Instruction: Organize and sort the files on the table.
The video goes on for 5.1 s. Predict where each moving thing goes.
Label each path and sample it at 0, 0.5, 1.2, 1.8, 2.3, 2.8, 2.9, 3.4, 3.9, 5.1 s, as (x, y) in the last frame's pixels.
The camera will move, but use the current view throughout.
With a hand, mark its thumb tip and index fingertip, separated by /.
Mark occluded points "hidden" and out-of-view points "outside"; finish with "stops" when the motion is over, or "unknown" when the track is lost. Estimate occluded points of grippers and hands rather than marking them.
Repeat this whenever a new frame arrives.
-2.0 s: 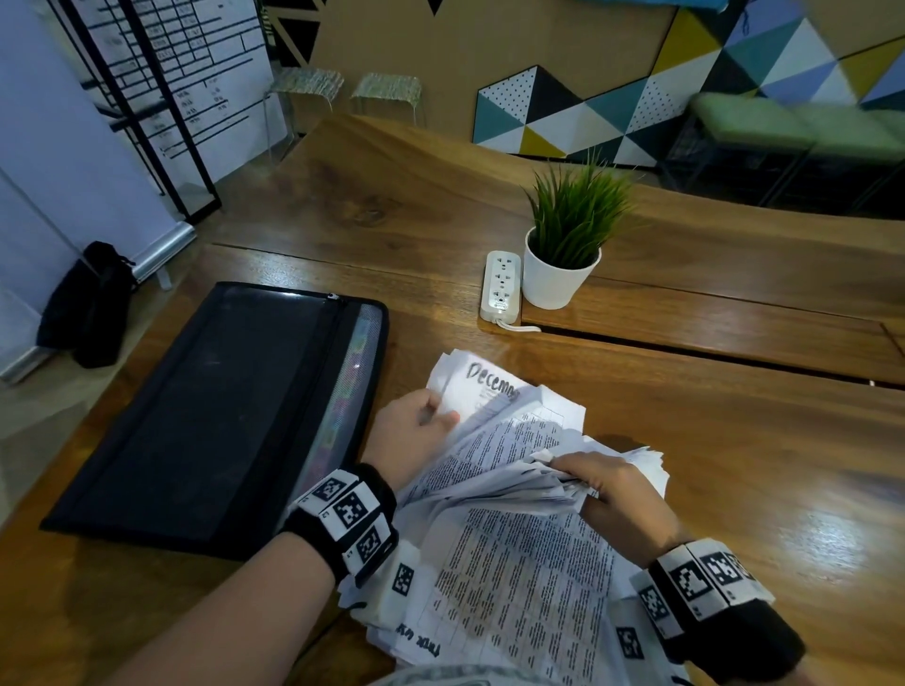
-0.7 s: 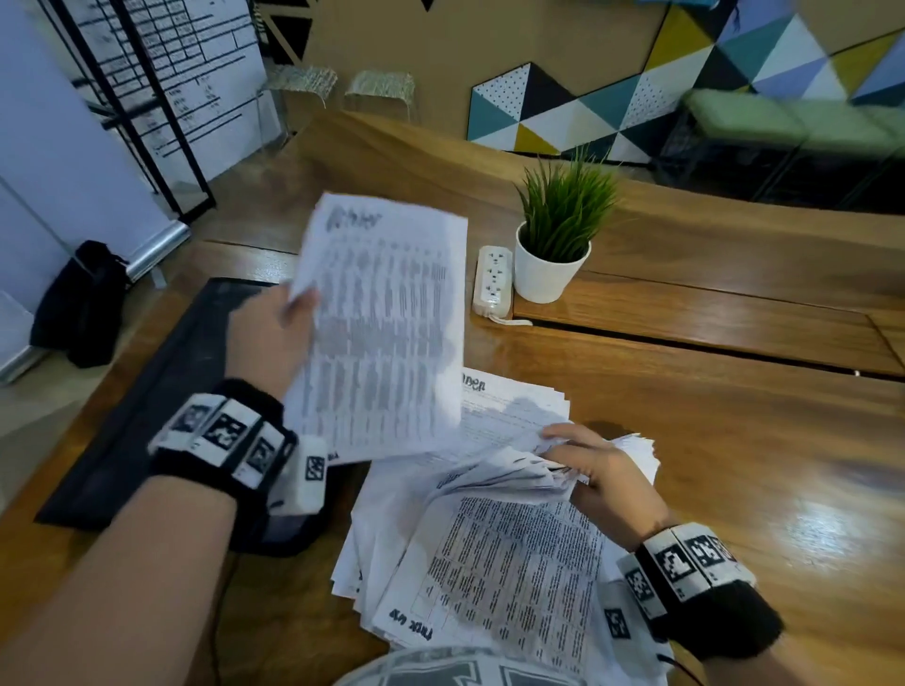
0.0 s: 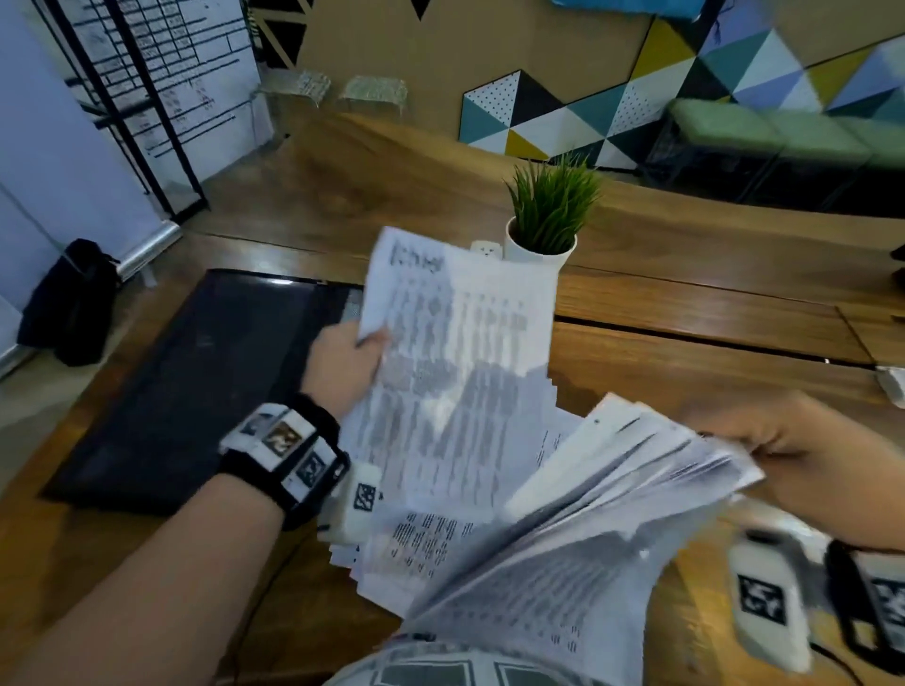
stack of printed papers: (580, 545) (507, 526) (499, 515) (512, 519) (514, 518) (517, 511) (521, 511) (513, 520) stops
October sheet with dense table: (452, 375) (482, 374) (494, 367) (509, 372) (512, 374) hidden hidden hidden hidden hidden
October sheet with letter text: hidden hidden hidden hidden hidden hidden hidden hidden (477, 405) (330, 253)
left hand: (387, 330)/(387, 354) (429, 435)/(456, 406) (452, 424)/(436, 457) (478, 451)/(446, 449) (481, 442)/(440, 443) (474, 422)/(464, 376) (476, 421)/(488, 417) (435, 414)/(433, 414) (458, 440)/(446, 408) (223, 168)/(227, 211)
right hand: (750, 504)/(677, 464) (530, 423)/(519, 392) (520, 449)/(506, 413) (537, 453)/(526, 414) (549, 454)/(532, 409) (538, 429)/(549, 375) (534, 437)/(547, 361) (543, 455)/(537, 448) (528, 461)/(509, 440) (551, 441)/(534, 435)

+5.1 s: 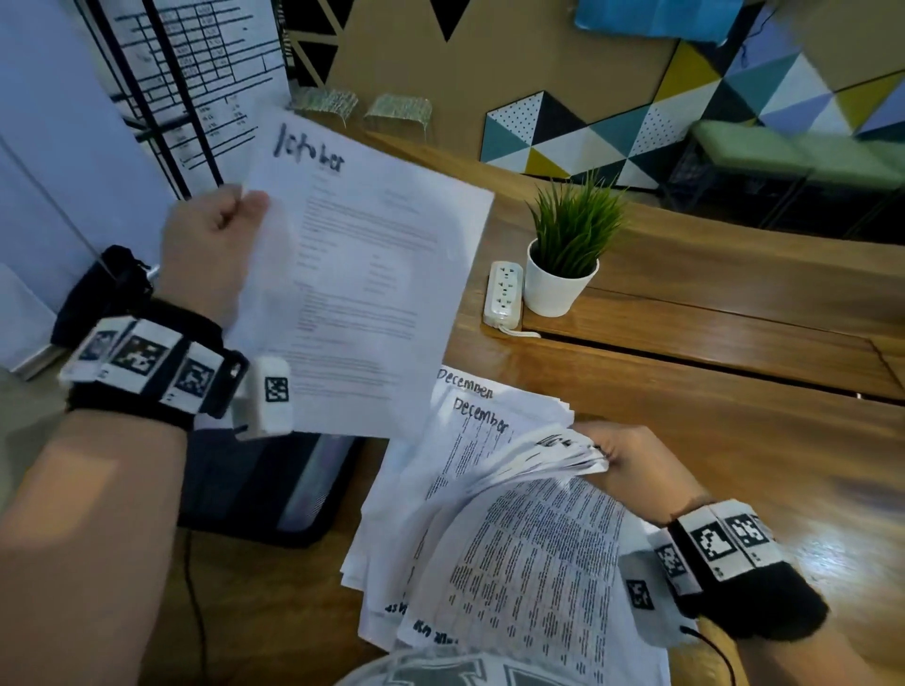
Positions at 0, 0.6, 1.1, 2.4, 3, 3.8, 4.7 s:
stack of printed papers: (523, 552) (566, 541) (537, 529) (519, 550) (519, 547) (523, 551) (533, 577)
October sheet with letter text: (356, 276) (461, 420) hidden hidden hidden hidden hidden
November sheets: hidden hidden hidden (464, 422) (468, 416) (369, 253) (411, 286)
left hand: (260, 193)/(261, 234) (454, 392)/(455, 404) (473, 459)/(483, 447) (439, 417)/(437, 415) (443, 440)/(432, 430) (308, 234)/(293, 245) (338, 252)/(328, 252)
right hand: (570, 471)/(553, 464) (609, 451)/(602, 439) (511, 430)/(525, 389) (557, 476)/(530, 466) (564, 477)/(539, 474) (560, 473)/(534, 457) (584, 493)/(567, 477)

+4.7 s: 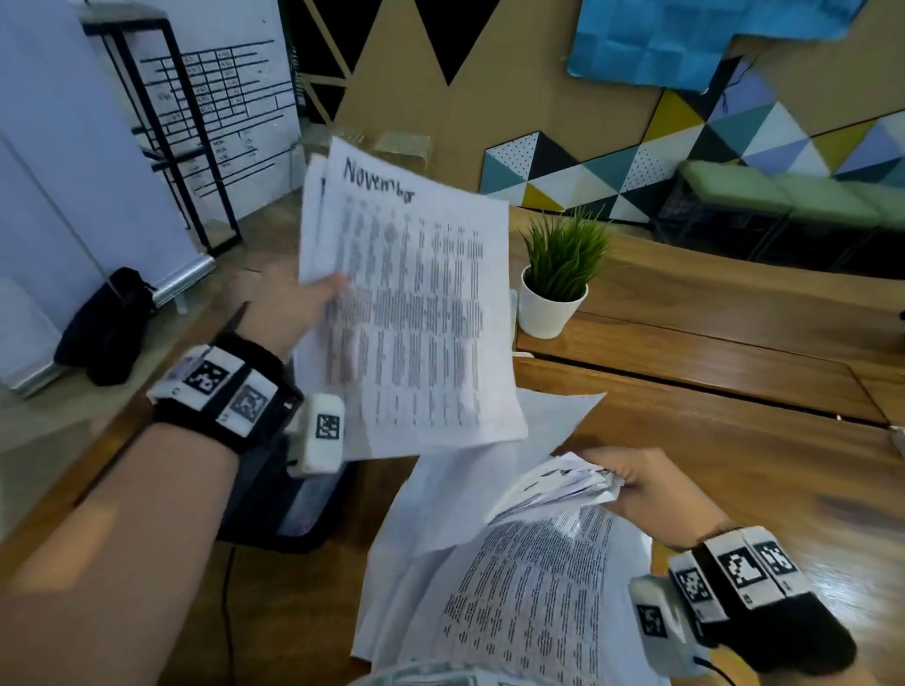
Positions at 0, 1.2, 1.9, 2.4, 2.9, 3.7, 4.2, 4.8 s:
stack of printed papers: (523, 580) (510, 518) (506, 454) (547, 447) (646, 457) (512, 538) (521, 410) (524, 403)
November sheets: (413, 304) (432, 327) hidden hidden hidden hidden hidden hidden
December sheets: hidden hidden (454, 633) (454, 633) (465, 528) hidden hidden hidden
January sheet: hidden hidden (513, 454) (551, 440) (654, 450) (515, 538) (526, 403) (523, 411)
left hand: (347, 272)/(337, 272) (388, 313)/(386, 306) (455, 418)/(450, 415) (486, 386)/(479, 407) (428, 450)/(407, 405) (451, 516)/(441, 513) (457, 419)/(448, 379) (462, 383)/(458, 357)
right hand: (572, 499)/(556, 483) (556, 425)/(553, 416) (581, 405)/(663, 335) (585, 477)/(581, 447) (689, 498)/(681, 467) (551, 565)/(579, 538) (581, 444)/(591, 392) (580, 415)/(623, 361)

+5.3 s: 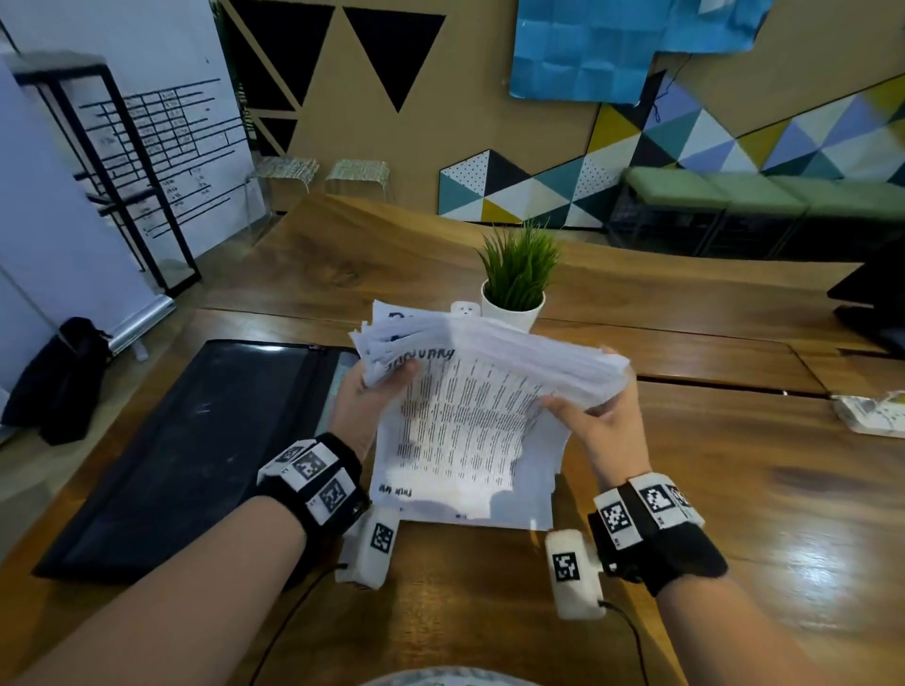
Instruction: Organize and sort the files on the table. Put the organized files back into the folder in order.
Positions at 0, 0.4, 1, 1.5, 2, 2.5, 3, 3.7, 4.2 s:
stack of printed papers: (481, 417) (491, 337) (486, 371) (486, 374) (496, 376) (471, 383) (462, 372) (383, 458) (324, 505)
January sheet: (474, 424) (489, 370) (490, 387) (488, 395) (500, 394) (479, 396) (477, 382) (454, 485) (448, 481)
left hand: (422, 360)/(419, 343) (429, 310)/(431, 311) (404, 349)/(424, 361) (416, 293)/(404, 299) (455, 382)/(420, 333) (409, 366)/(410, 363) (396, 409)/(394, 394) (368, 455)/(345, 429) (333, 458)/(301, 413)
right hand: (546, 404)/(583, 354) (571, 345)/(576, 324) (571, 352)/(593, 299) (543, 381)/(548, 355) (548, 359)/(555, 351) (514, 399)/(528, 375) (506, 423)/(511, 403) (491, 519)/(529, 478) (467, 525)/(540, 487)

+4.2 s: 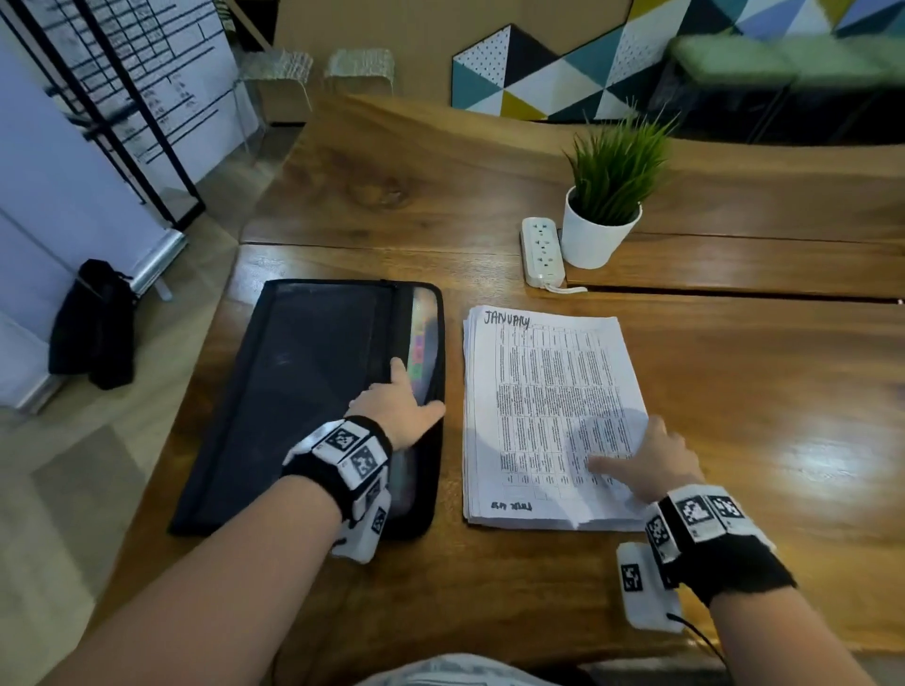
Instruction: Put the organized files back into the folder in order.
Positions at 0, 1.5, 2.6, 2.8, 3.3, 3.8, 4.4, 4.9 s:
black accordion folder: (318, 403) (320, 406) (303, 401) (305, 402) (321, 407) (323, 416) (328, 409) (335, 412)
January sheet: (554, 417) (581, 418) (497, 354) (483, 343) (478, 331) (456, 349) (429, 385) (427, 379)
left hand: (438, 402)/(391, 355) (366, 399)/(381, 340) (377, 378)/(399, 337) (384, 374)/(405, 337) (376, 365)/(405, 336) (366, 362)/(399, 327) (380, 373)/(404, 322) (390, 368)/(409, 315)
right hand: (587, 461)/(655, 419) (658, 447)/(662, 453) (584, 336)/(564, 327) (564, 317)/(545, 313) (570, 323)/(554, 310) (530, 351)/(524, 342) (450, 426)/(452, 413) (432, 413)/(422, 402)

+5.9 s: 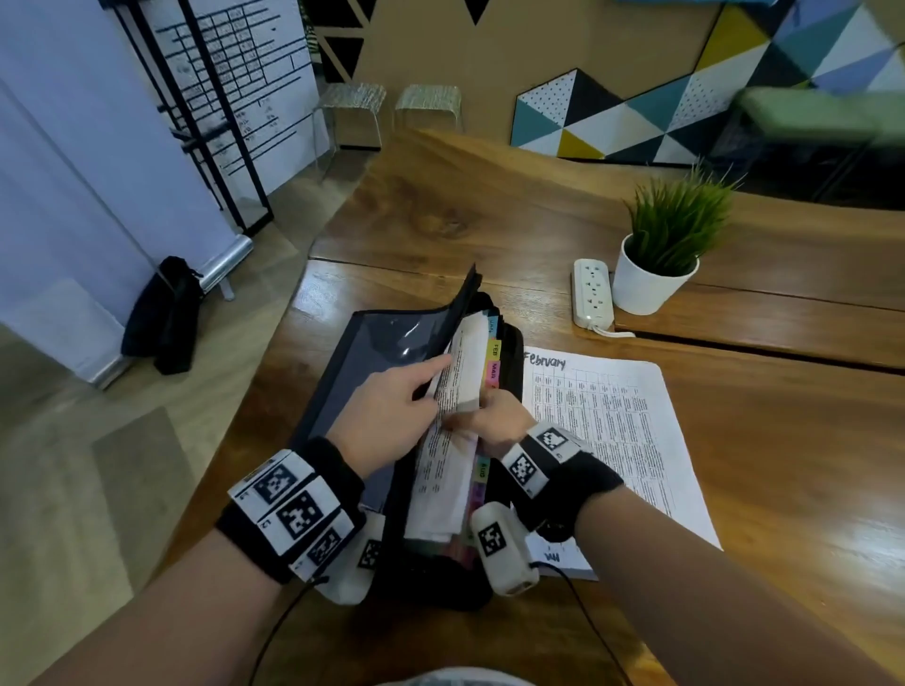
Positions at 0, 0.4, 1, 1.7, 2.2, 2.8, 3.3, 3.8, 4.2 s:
black accordion folder: (410, 438) (412, 434) (379, 433) (356, 435) (376, 439) (382, 430) (402, 445) (409, 444) (414, 444)
January sheet: (452, 424) (444, 441) hidden hidden hidden hidden hidden hidden hidden
February sheet: (615, 438) (615, 438) (615, 438) (657, 473) (669, 475) (670, 477) (669, 475) (660, 478) (664, 484)
left hand: (430, 394)/(455, 348) (431, 397)/(464, 365) (473, 457)/(470, 392) (447, 450)/(456, 388) (414, 410)/(431, 374) (434, 396)/(412, 354) (397, 387)/(431, 336) (410, 381)/(442, 338) (416, 385)/(445, 339)
right hand: (435, 424)/(444, 413) (445, 439)/(448, 436) (641, 500)/(691, 476) (643, 505)/(699, 462) (645, 503)/(698, 459) (665, 501)/(704, 462) (669, 487)/(687, 479) (683, 490)/(674, 476) (688, 490)/(675, 469)

